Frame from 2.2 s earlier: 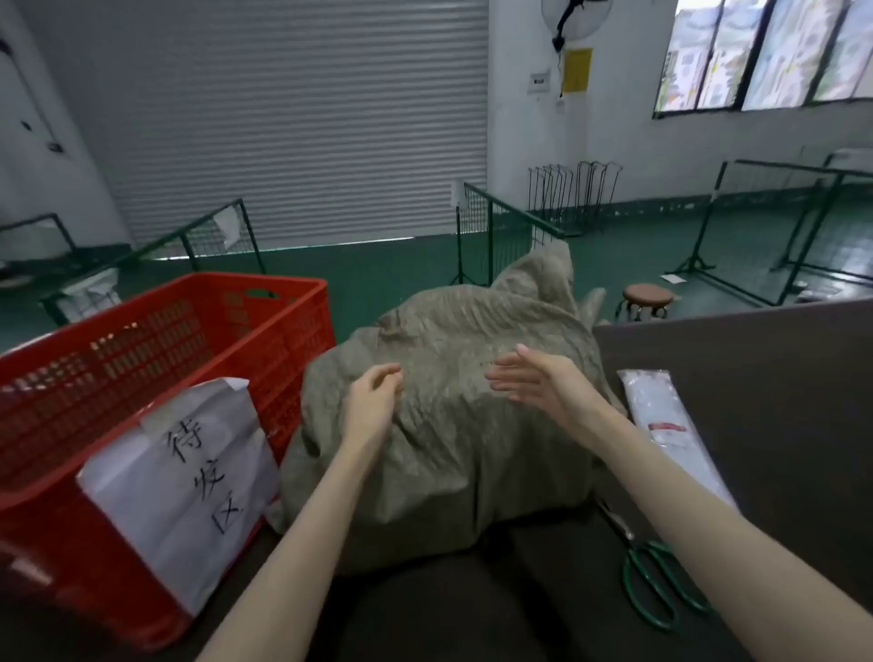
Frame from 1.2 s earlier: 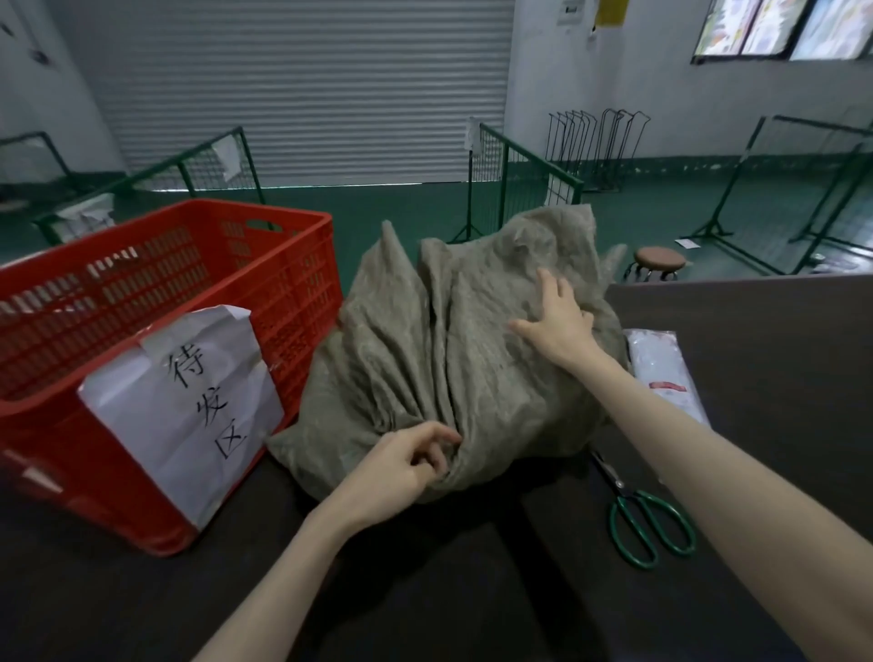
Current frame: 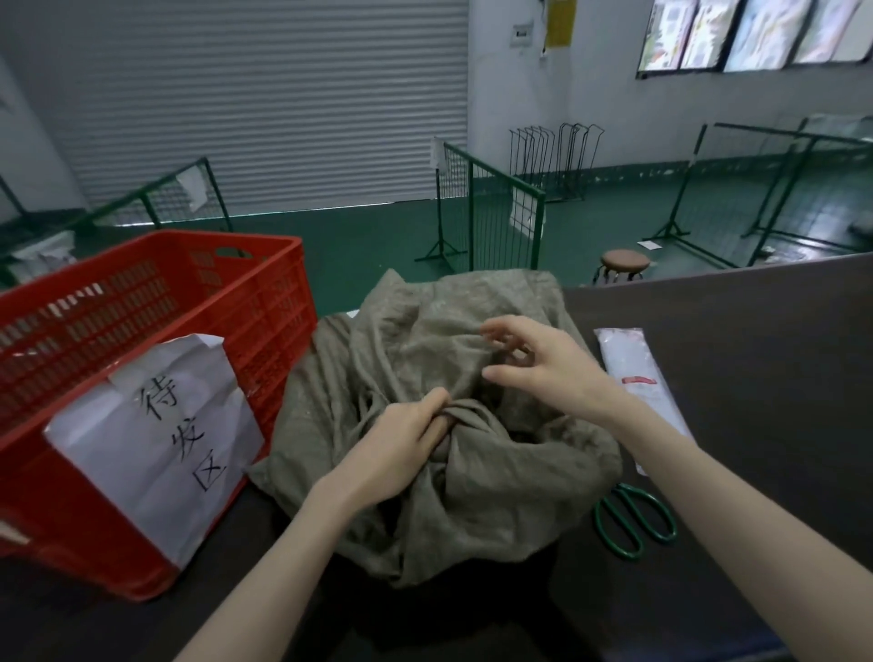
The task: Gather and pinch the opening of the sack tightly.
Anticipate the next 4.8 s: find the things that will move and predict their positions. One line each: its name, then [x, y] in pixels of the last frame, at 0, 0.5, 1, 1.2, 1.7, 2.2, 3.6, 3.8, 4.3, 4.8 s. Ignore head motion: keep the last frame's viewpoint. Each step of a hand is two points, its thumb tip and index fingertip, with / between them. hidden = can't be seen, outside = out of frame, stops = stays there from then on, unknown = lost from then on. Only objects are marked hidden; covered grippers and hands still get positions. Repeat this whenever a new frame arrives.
gray-green woven sack: [443, 416] [436, 412] [468, 468] [466, 467] [450, 474] [448, 474] [468, 459] [466, 452] [461, 451] [469, 458]
left hand: [451, 414]/[449, 420] [480, 419]/[483, 396] [431, 433]/[367, 351] [405, 453]/[432, 399] [416, 571]/[405, 576] [364, 519]/[320, 550] [453, 487]/[448, 488] [439, 495]/[444, 494] [439, 502]/[459, 499] [427, 463]/[457, 473]
right hand: [482, 369]/[474, 329] [447, 404]/[445, 420] [459, 516]/[463, 506] [455, 438]/[451, 425] [470, 457]/[454, 384] [451, 603]/[423, 582] [445, 596]/[430, 591] [479, 579]/[432, 569] [456, 520]/[460, 480] [434, 531]/[413, 509]

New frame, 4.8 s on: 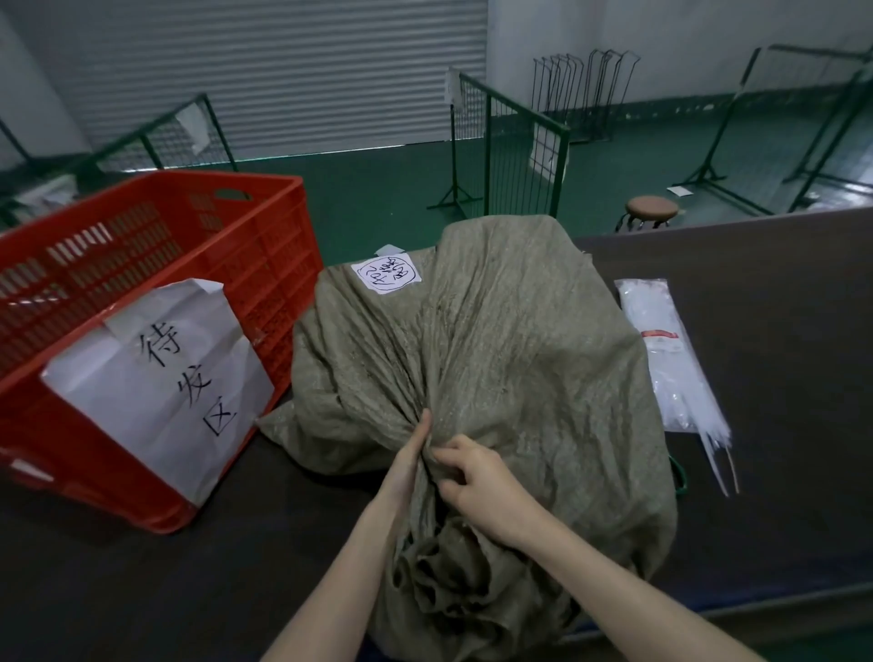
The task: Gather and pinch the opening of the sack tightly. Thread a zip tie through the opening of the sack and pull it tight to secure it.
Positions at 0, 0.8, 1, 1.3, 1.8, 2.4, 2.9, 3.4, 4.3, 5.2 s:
gray-green woven sack: [477, 410] [471, 405] [470, 406] [468, 396] [468, 394] [458, 392] stops
left hand: [434, 413]/[465, 424] [468, 438]/[484, 441] [464, 420]/[495, 441] [474, 426]/[500, 435] [473, 436]/[486, 433] [474, 416]/[509, 431] [481, 441]/[495, 442] [481, 428]/[507, 436] [490, 434]/[499, 427] [502, 447]/[508, 450]
right hand: [440, 479]/[419, 458] [488, 458]/[492, 436] [480, 469]/[470, 444] [478, 476]/[456, 463] [519, 447]/[554, 428] [490, 481]/[462, 436] [541, 422]/[526, 418] [509, 480]/[495, 442] [491, 456]/[502, 403] [544, 430]/[531, 416]

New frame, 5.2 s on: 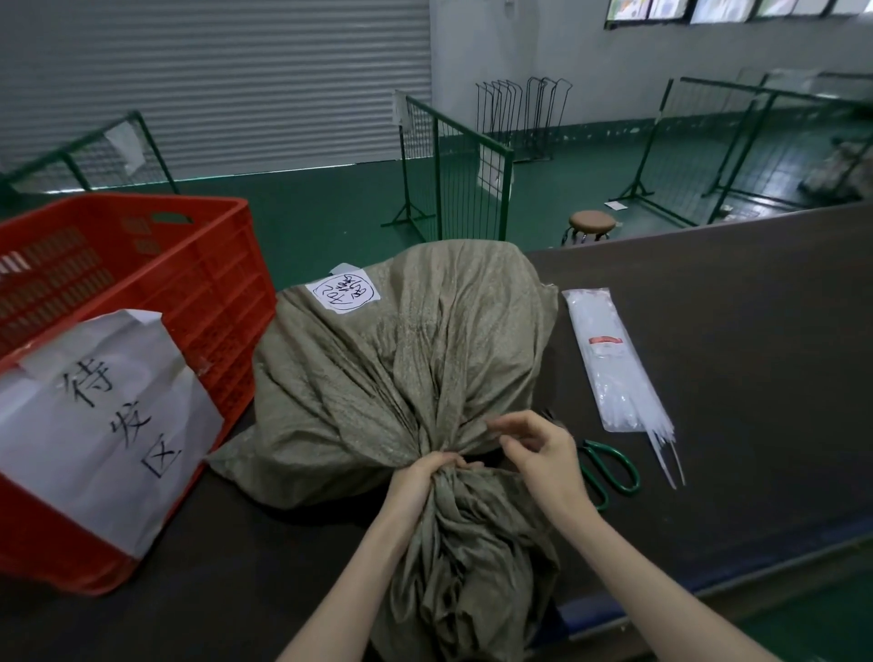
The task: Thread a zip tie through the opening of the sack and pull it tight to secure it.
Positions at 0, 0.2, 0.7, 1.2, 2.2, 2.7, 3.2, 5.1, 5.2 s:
white zip tie: hidden hidden hidden [659, 448] [665, 447] [614, 429] [522, 403] [548, 472] [539, 467]
left hand: [464, 463]/[471, 465] [457, 456]/[458, 455] [461, 448]/[445, 435] [463, 442]/[448, 428] [468, 446]/[460, 439] [468, 448]/[473, 446] [465, 452]/[473, 460] [389, 517]/[415, 510] [378, 521]/[402, 509]
right hand: [503, 442]/[491, 429] [529, 426]/[524, 418] [646, 435]/[647, 432] [657, 460]/[673, 457] [668, 462]/[679, 462] [611, 434]/[597, 444] [510, 399]/[505, 397] [441, 474]/[442, 466] [440, 470]/[445, 463]

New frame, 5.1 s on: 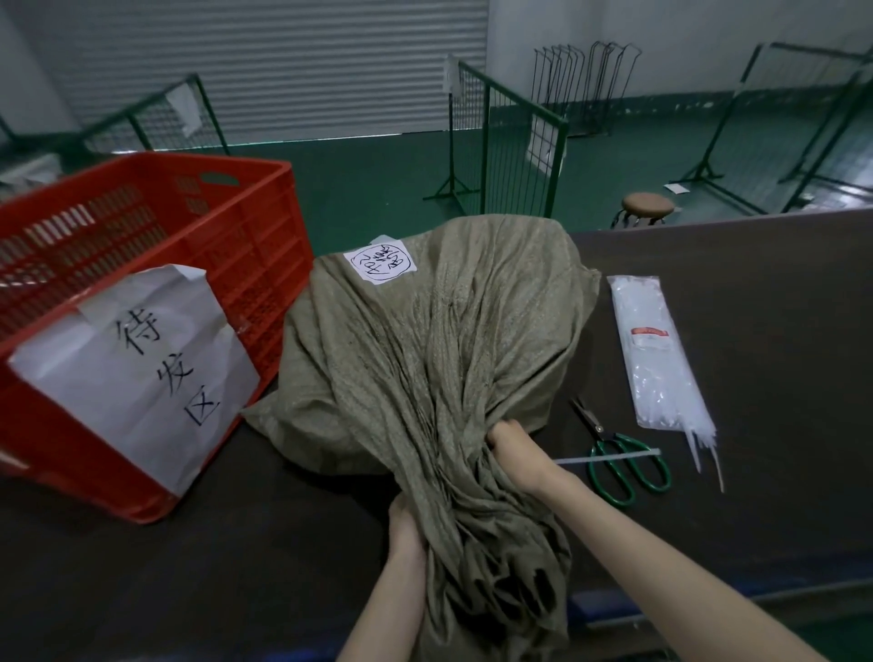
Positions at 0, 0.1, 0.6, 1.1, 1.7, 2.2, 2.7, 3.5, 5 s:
white zip tie: [573, 461] [563, 456] [522, 435] [515, 420] [502, 324] [435, 318] [445, 326] [443, 328] [447, 349]
left hand: [408, 487]/[433, 483] [397, 489]/[421, 480] [297, 457]/[311, 450] [320, 406]/[336, 408] [424, 350]/[422, 351] [429, 327]/[443, 343] [434, 339]/[439, 359] [430, 340]/[430, 360] [437, 343]/[436, 349]
right hand: [462, 451]/[464, 443] [462, 448]/[467, 441] [520, 437]/[531, 441] [539, 409]/[535, 405] [504, 299]/[500, 302] [455, 304]/[454, 307] [458, 317]/[459, 318] [455, 321]/[459, 320] [445, 323]/[457, 346]

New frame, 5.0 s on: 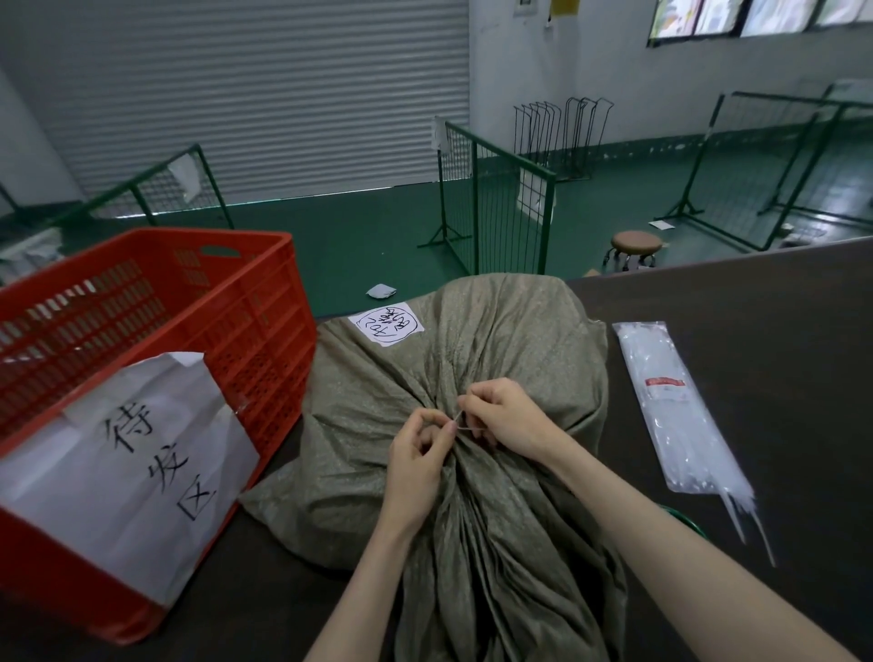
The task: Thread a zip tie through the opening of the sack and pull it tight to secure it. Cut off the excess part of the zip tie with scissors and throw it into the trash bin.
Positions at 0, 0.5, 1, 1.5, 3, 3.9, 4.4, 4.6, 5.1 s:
white zip tie: [462, 427] [471, 425] [477, 422] [477, 429] [439, 463] [443, 466] stops
green-handled scissors: [683, 520] [683, 520] [683, 520] [683, 520] [683, 520] [641, 524] [643, 524] [650, 526] [701, 469]
left hand: [452, 421]/[450, 429] [460, 422]/[464, 425] [464, 441]/[463, 447] [477, 449]/[470, 453] [427, 450]/[443, 474] [422, 451]/[443, 469] [422, 451]/[444, 474] [423, 451]/[445, 472] [427, 456]/[445, 455]
right hand: [458, 397]/[473, 424] [472, 395]/[493, 416] [519, 348]/[526, 376] [489, 374]/[511, 416] [555, 419]/[558, 422] [646, 541]/[667, 523] [639, 542]/[668, 516] [646, 538]/[672, 517] [657, 458]/[690, 430]

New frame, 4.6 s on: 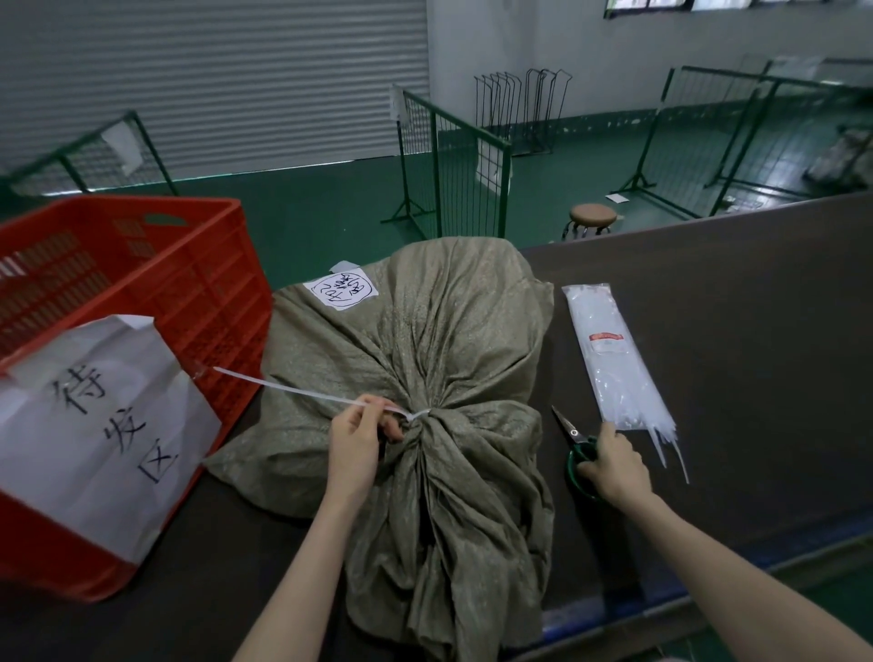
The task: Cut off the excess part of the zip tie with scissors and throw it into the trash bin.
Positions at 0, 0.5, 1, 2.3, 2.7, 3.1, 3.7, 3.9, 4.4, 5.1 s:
white zip tie: [398, 411] [399, 410] [388, 405] [375, 415] [376, 419] [376, 416] [412, 416] stops
green-handled scissors: [578, 449] [612, 390] [482, 404] [446, 482] [444, 476] [444, 475] [501, 426] [553, 412] [583, 449] [583, 493]
white zip tie offcut: hidden hidden hidden hidden hidden hidden [309, 411] [347, 411] [409, 424] [466, 430]
left hand: [377, 398]/[398, 415] [380, 400]/[396, 398] [320, 386]/[340, 385] [308, 403]/[327, 407] [310, 415]/[330, 419] [311, 411]/[331, 418] [310, 403]/[333, 402] [347, 403]/[373, 400] [403, 421]/[424, 418] [472, 427]/[487, 429]
right hand: [582, 467]/[603, 447] [587, 394]/[616, 369] [484, 393]/[458, 379] [445, 446]/[422, 495] [442, 447]/[417, 479] [435, 459]/[426, 488] [498, 419]/[476, 423] [531, 403]/[535, 387] [597, 478]/[589, 441] [543, 448]/[537, 450]

